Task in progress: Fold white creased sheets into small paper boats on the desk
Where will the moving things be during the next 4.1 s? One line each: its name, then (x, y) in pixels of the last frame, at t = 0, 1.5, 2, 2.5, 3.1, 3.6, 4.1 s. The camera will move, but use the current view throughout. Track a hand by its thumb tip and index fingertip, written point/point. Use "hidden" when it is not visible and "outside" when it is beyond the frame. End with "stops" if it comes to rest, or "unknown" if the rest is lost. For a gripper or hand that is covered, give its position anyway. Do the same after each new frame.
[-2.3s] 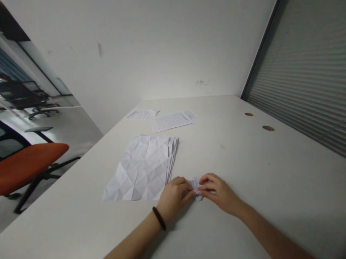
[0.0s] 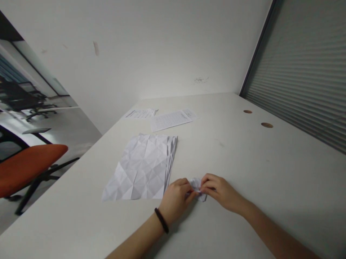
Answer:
small white paper boat: (198, 189) (199, 191) (198, 195) (198, 199) (199, 190) (198, 182) (202, 178)
left hand: (195, 191)/(193, 196) (193, 189)/(196, 180) (192, 188)/(194, 184) (192, 189)/(190, 192) (195, 186)/(195, 180) (194, 184)/(194, 188) (195, 186)/(194, 190)
right hand: (200, 189)/(201, 196) (198, 189)/(196, 180) (197, 190)/(198, 186) (197, 193)/(196, 187) (197, 187)/(197, 185) (200, 183)/(201, 182) (198, 185)/(201, 183)

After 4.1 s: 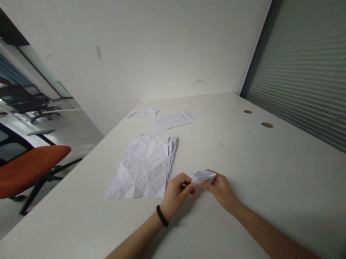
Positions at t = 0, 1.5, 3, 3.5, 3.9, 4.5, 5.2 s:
small white paper boat: (203, 177) (200, 186) (197, 176) (197, 177) (196, 177) (226, 156) (228, 154)
left hand: (195, 184)/(194, 189) (197, 189)/(200, 181) (184, 175)/(183, 179) (184, 176)/(184, 180) (184, 177)/(185, 179) (170, 193)/(167, 166) (156, 187)/(161, 178)
right hand: (198, 183)/(201, 181) (200, 187)/(197, 182) (211, 172)/(211, 176) (210, 174)/(211, 177) (209, 177)/(203, 175) (235, 157)/(233, 156) (239, 158)/(234, 154)

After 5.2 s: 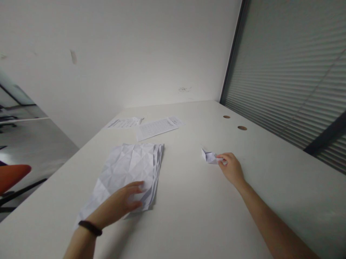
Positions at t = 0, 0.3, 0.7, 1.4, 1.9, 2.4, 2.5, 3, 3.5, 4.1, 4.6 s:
white creased paper sheet: (123, 180) (129, 172) (167, 181) (184, 190) (188, 192) (190, 194) (188, 197) (191, 198) (192, 196) (183, 199) (184, 201)
left hand: (140, 201)/(145, 190) (147, 183)/(145, 187) (193, 219)/(194, 216) (161, 186)/(161, 176) (165, 191)/(166, 178) (156, 185)/(160, 174) (155, 185)/(162, 183) (182, 213)/(187, 193) unknown
right hand: (221, 160)/(216, 157) (217, 159)/(213, 157) (196, 181)/(195, 162) (221, 158)/(219, 156) (207, 174)/(203, 163) (210, 169)/(207, 165) (213, 165)/(209, 164) (196, 185)/(192, 170) (205, 172)/(202, 159) (198, 200)/(192, 202) (196, 200)/(192, 201)

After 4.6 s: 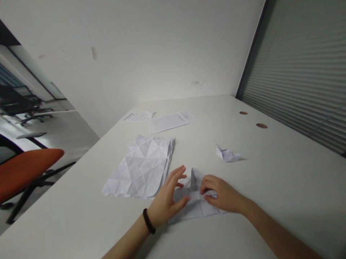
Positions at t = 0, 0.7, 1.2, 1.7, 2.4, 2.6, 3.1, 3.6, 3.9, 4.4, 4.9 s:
white creased paper sheet: (196, 196) (193, 183) (194, 183) (194, 184) (194, 190) (196, 187) (205, 173) (193, 178) (195, 178) (196, 174) (196, 179)
left hand: (189, 198)/(187, 171) (189, 199)/(191, 182) (182, 186)/(185, 183) (179, 187)/(185, 181) (183, 193)/(187, 177) (184, 193)/(190, 179) (186, 193)/(191, 176) (185, 191)/(178, 165) (184, 198)/(189, 178) (182, 189)/(187, 185) (182, 191)/(188, 182)
right hand: (207, 196)/(202, 197) (205, 201)/(199, 186) (209, 180)/(205, 179) (211, 178)/(207, 177) (208, 182)/(201, 170) (208, 175)/(213, 155) (211, 169)/(213, 161) (208, 183)/(199, 178) (203, 193)/(195, 179) (212, 183)/(204, 177) (212, 180)/(203, 177)

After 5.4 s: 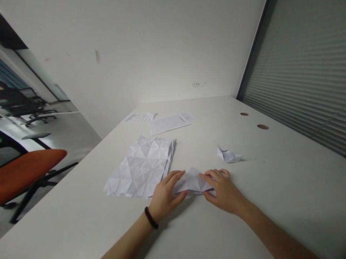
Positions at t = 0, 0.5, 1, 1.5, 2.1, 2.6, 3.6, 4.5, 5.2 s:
white creased paper sheet: (194, 181) (195, 190) (195, 189) (193, 185) (194, 183) (196, 184) (189, 181) (197, 184) (199, 188)
left hand: (186, 191)/(187, 174) (186, 191)/(174, 165) (183, 194)/(195, 181) (187, 196)/(195, 184) (191, 198)/(197, 200) (193, 206)/(197, 186) (177, 174)/(178, 186) (186, 186)/(187, 192) (201, 226)/(203, 192)
right hand: (204, 191)/(198, 176) (206, 183)/(197, 174) (210, 184)/(199, 183) (206, 201)/(192, 187) (203, 201)/(192, 190) (200, 190)/(197, 174) (202, 181)/(198, 174) (211, 192)/(195, 181) (216, 196)/(208, 192)

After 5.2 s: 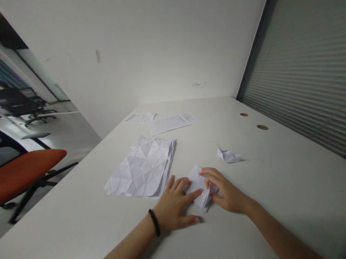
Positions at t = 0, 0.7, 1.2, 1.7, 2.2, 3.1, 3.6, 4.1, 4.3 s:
white creased paper sheet: (200, 188) (200, 190) (197, 189) (198, 193) (199, 196) (199, 197) (196, 173) (200, 170) (198, 169)
left hand: (201, 225)/(203, 192) (196, 210)/(204, 195) (192, 204)/(197, 192) (189, 192)/(193, 192) (184, 190)/(193, 181) (189, 193)/(194, 186) (187, 190)/(187, 170) (194, 204)/(196, 178) (195, 207)/(196, 177)
right hand: (216, 195)/(208, 191) (206, 195)/(200, 189) (211, 196)/(199, 192) (204, 190)/(199, 186) (205, 184)/(196, 175) (202, 189)/(197, 169) (204, 177)/(199, 169) (210, 171)/(211, 162) (203, 177)/(199, 171)

